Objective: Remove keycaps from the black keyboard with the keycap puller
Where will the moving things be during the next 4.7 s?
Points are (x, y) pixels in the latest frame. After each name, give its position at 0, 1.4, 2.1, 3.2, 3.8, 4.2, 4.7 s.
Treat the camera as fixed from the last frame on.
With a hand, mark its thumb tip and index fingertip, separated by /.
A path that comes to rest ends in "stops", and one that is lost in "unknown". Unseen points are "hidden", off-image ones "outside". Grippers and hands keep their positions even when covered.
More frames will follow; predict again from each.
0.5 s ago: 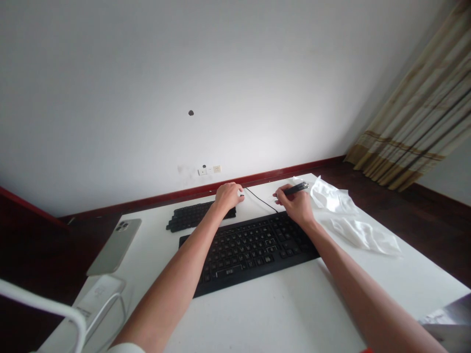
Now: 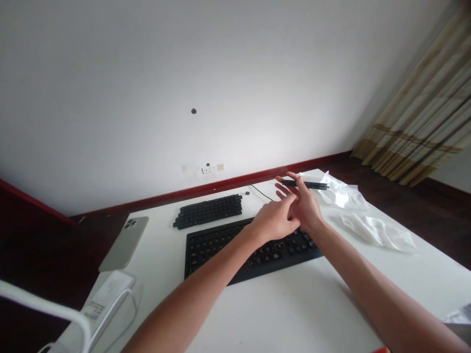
black pen-shaped keycap puller: (305, 184) (312, 183) (310, 181) (305, 181) (300, 191) (304, 196) (299, 192)
left hand: (295, 218)/(300, 203) (260, 197)/(265, 183) (247, 193)/(248, 193) (285, 215)/(284, 212) stops
right hand: (299, 174)/(289, 174) (308, 173)/(296, 178) (307, 170)/(295, 177) (289, 187)/(290, 192) (285, 201)/(289, 203) stops

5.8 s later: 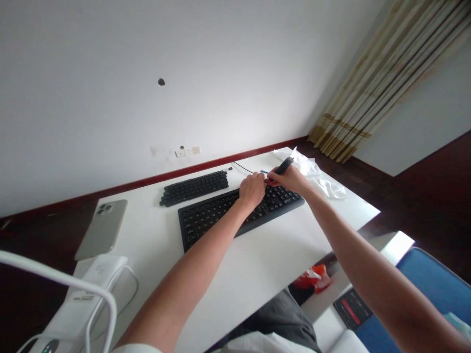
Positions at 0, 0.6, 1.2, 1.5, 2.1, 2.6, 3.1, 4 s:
black pen-shaped keycap puller: (281, 169) (278, 162) (287, 178) (281, 166) (283, 173) (285, 153) (275, 158) (273, 158)
small black keycap: hidden hidden hidden hidden hidden (261, 178) (236, 172) (235, 166)
left hand: (265, 182)/(264, 180) (265, 181)/(264, 182) (265, 183)/(265, 184) (265, 183)/(264, 183) (265, 183)/(263, 186) (262, 178)/(261, 179) (237, 173)/(236, 173) (237, 169)/(235, 168)
right hand: (266, 177)/(270, 178) (266, 174)/(270, 173) (273, 179)/(273, 183) (266, 173)/(270, 176) (271, 178)/(270, 183) (268, 158)/(268, 160) (262, 156)/(261, 159) (263, 158)/(261, 161)

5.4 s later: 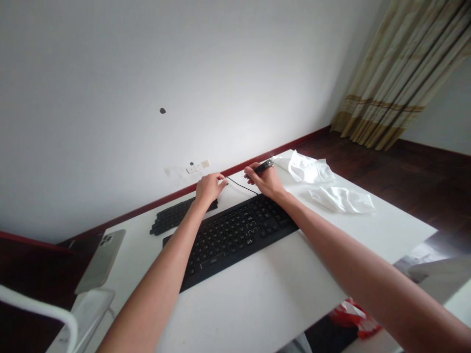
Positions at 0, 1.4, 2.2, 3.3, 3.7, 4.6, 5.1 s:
black pen-shaped keycap puller: (261, 168) (247, 176) (245, 178) (254, 170) (264, 166) (264, 186) (245, 185)
left hand: (226, 182)/(225, 182) (224, 184)/(219, 176) (224, 185)/(220, 187) (234, 191)/(232, 182) (265, 220)/(253, 206) (252, 204)/(249, 202) (241, 194)/(243, 184)
right hand: (245, 167)/(245, 175) (236, 181)/(235, 175) (235, 183)/(235, 177) (248, 162)/(246, 172) (256, 157)/(259, 164) (272, 166)/(260, 174) (254, 172)/(242, 174)

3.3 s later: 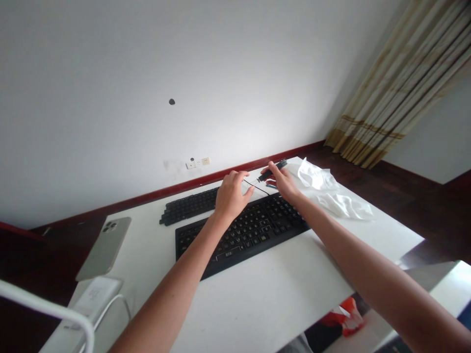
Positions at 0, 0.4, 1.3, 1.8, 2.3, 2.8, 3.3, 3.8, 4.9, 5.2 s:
black pen-shaped keycap puller: (272, 171) (284, 167) (282, 186) (265, 184) (271, 200) (263, 193) (267, 196) (275, 203) (264, 196) (257, 186)
left hand: (252, 189)/(252, 179) (279, 219)/(267, 204) (270, 203)/(267, 200) (261, 192)/(263, 182) (270, 204)/(275, 198) (262, 197)/(264, 193) (264, 199)/(266, 194) (273, 205)/(274, 202) (262, 199)/(264, 193) (257, 191)/(256, 189)
right hand: (269, 162)/(263, 172) (278, 158)/(279, 166) (294, 168)/(279, 174) (279, 172)/(261, 173) (297, 162)/(265, 167) (286, 165)/(262, 171) (284, 166)/(262, 172) (291, 163)/(266, 168) (280, 168)/(256, 176) (290, 166)/(273, 165)

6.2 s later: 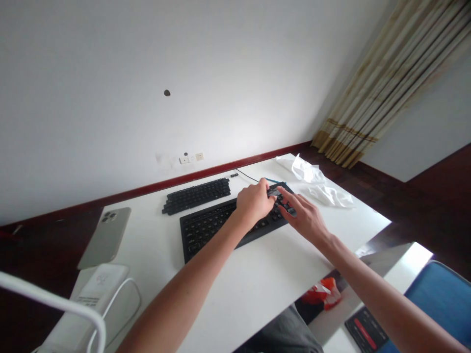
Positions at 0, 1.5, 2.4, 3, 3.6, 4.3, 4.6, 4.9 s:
black pen-shaped keycap puller: (272, 188) (283, 178) (298, 173) (278, 164) (282, 170) stops
left hand: (274, 196)/(267, 190) (259, 196)/(261, 190) (262, 194)/(263, 187) (266, 197)/(267, 195) stops
right hand: (282, 206)/(276, 190) (288, 174)/(288, 175) (307, 168)/(305, 166) (279, 156)/(272, 150) (279, 167)/(278, 164) (274, 176)/(274, 181) (271, 185)/(272, 188) (271, 184)/(272, 189)

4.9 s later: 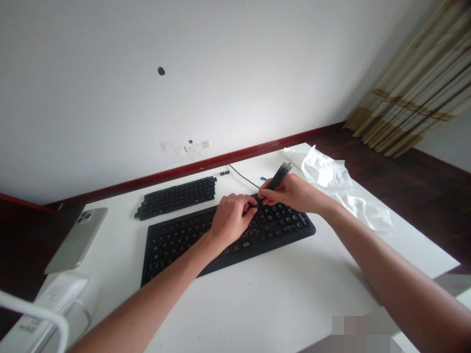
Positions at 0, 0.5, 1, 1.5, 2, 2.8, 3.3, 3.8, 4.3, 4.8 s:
black pen-shaped keycap puller: (277, 179) (276, 182) (277, 179) (277, 188) (269, 188) (286, 192) (276, 186) (268, 181) (274, 187) (273, 184)
right hand: (259, 195)/(261, 199) (258, 193)/(257, 196) (258, 193)/(258, 196) (255, 196)/(259, 198) (247, 196)/(256, 199) (266, 197)/(264, 198) (259, 196)/(258, 199) (252, 195)/(256, 201) (257, 197)/(258, 202) (257, 195)/(259, 201)

